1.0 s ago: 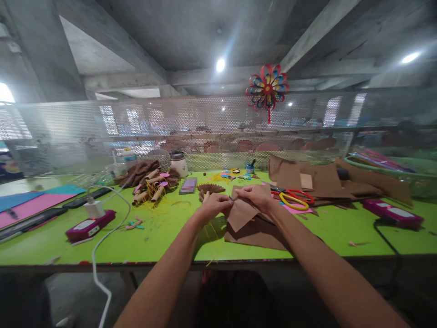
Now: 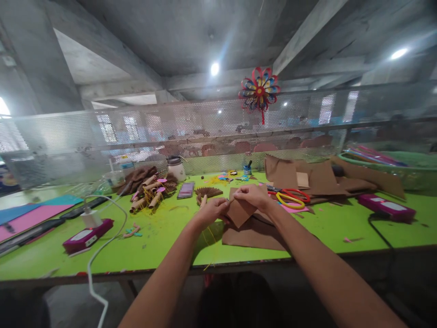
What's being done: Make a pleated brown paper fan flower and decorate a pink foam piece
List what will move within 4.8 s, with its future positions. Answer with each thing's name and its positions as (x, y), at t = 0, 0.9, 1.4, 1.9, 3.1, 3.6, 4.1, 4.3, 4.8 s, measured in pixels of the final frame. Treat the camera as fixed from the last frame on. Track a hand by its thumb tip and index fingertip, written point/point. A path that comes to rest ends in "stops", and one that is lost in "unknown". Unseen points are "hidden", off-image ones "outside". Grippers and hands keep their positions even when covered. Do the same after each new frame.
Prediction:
small brown paper piece: (240, 211) (236, 216) (202, 183) (220, 196) (238, 205) (249, 235) (251, 237) (252, 238) (248, 232)
blue hot glue gun: hidden hidden (234, 210) (249, 197) (245, 193) (252, 196) stops
right hand: (234, 197)/(237, 200) (232, 198)/(240, 206) (241, 213)/(246, 211) (254, 201)/(252, 200) (245, 198)/(244, 202) (256, 236)/(260, 243) (255, 236)/(259, 243) (256, 234)/(258, 241) (259, 233)/(259, 237)

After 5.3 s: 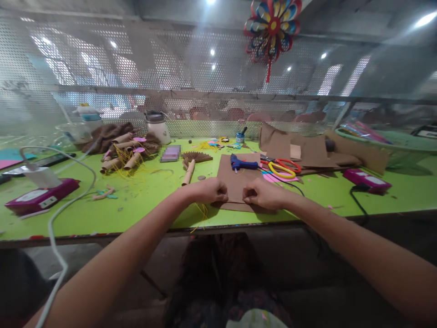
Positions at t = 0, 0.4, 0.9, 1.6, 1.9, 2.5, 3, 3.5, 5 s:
left hand: (225, 200)/(221, 204) (225, 200)/(222, 203) (230, 198)/(231, 199) (232, 202)/(230, 203) (231, 200)/(230, 202) (225, 200)/(223, 200) (225, 197)/(223, 201) (226, 192)/(224, 196) (214, 197)/(225, 199)
right hand: (248, 201)/(247, 204) (248, 201)/(247, 204) (245, 201)/(240, 204) (243, 207)/(241, 207) (243, 203)/(240, 203) (248, 202)/(246, 204) (245, 194)/(246, 199) (244, 192)/(249, 196) (247, 195)/(245, 199)

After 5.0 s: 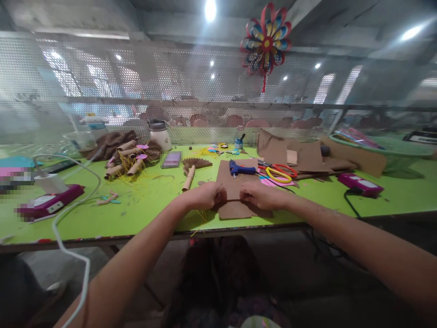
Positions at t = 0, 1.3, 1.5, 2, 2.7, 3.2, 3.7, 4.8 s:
left hand: (214, 201)/(224, 204) (234, 200)/(226, 205) (233, 201)/(228, 205) (230, 199)/(227, 202) (230, 200)/(225, 204) (231, 197)/(228, 201) (230, 194)/(222, 202) (228, 195)/(227, 195)
right hand: (245, 199)/(243, 203) (236, 199)/(236, 201) (235, 200)/(240, 202) (240, 198)/(245, 198) (236, 198)/(240, 200) (240, 194)/(243, 199) (244, 189)/(241, 191) (230, 199)/(231, 201)

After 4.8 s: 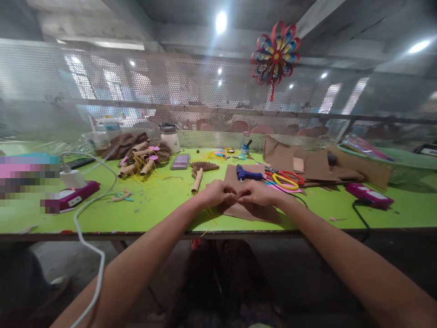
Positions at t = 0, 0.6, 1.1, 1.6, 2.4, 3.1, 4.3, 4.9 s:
left hand: (237, 198)/(235, 198) (236, 201)/(235, 201) (234, 199)/(235, 201) (233, 199)/(234, 201) (231, 201)/(228, 203) (236, 193)/(226, 202) (239, 198)/(233, 202) (235, 195)/(228, 200)
right hand: (239, 202)/(239, 204) (241, 201)/(241, 205) (242, 201)/(243, 204) (245, 201)/(246, 205) (250, 206)/(250, 207) (247, 202)/(248, 204) (244, 198)/(246, 201) (244, 194)/(249, 200)

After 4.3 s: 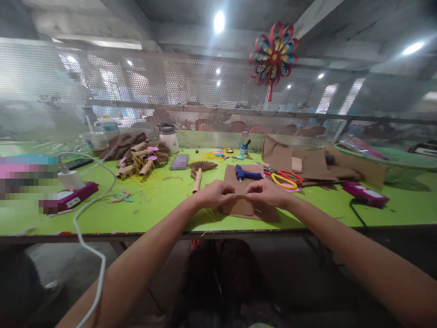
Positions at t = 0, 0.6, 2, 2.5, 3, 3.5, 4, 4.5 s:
left hand: (239, 198)/(232, 202) (235, 195)/(228, 200) (235, 190)/(234, 196) (233, 203)/(232, 203) (230, 201)/(232, 204) (225, 200)/(226, 205) (227, 204)/(225, 205) (236, 194)/(226, 202)
right hand: (244, 198)/(246, 201) (243, 194)/(248, 200) (242, 203)/(246, 209) (240, 203)/(241, 207) (243, 203)/(245, 206) (247, 206)/(248, 208) (244, 209)/(244, 209) (247, 200)/(247, 201)

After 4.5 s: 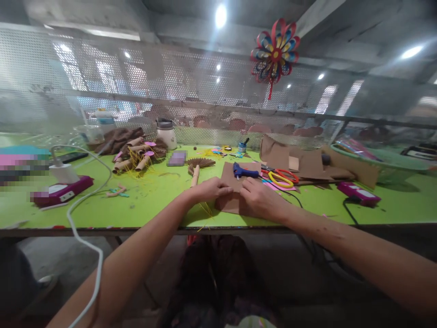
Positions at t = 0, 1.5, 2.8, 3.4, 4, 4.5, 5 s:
left hand: (233, 191)/(223, 199) (235, 200)/(233, 203) (235, 197)/(231, 198) (233, 183)/(232, 189) (229, 200)/(231, 201) (227, 201)/(228, 200) (226, 200)/(226, 201)
right hand: (244, 197)/(244, 198) (238, 198)/(245, 203) (242, 197)/(236, 191) (242, 202)/(246, 204) (238, 200)/(236, 202) (240, 199)/(244, 203) (239, 199)/(242, 202)

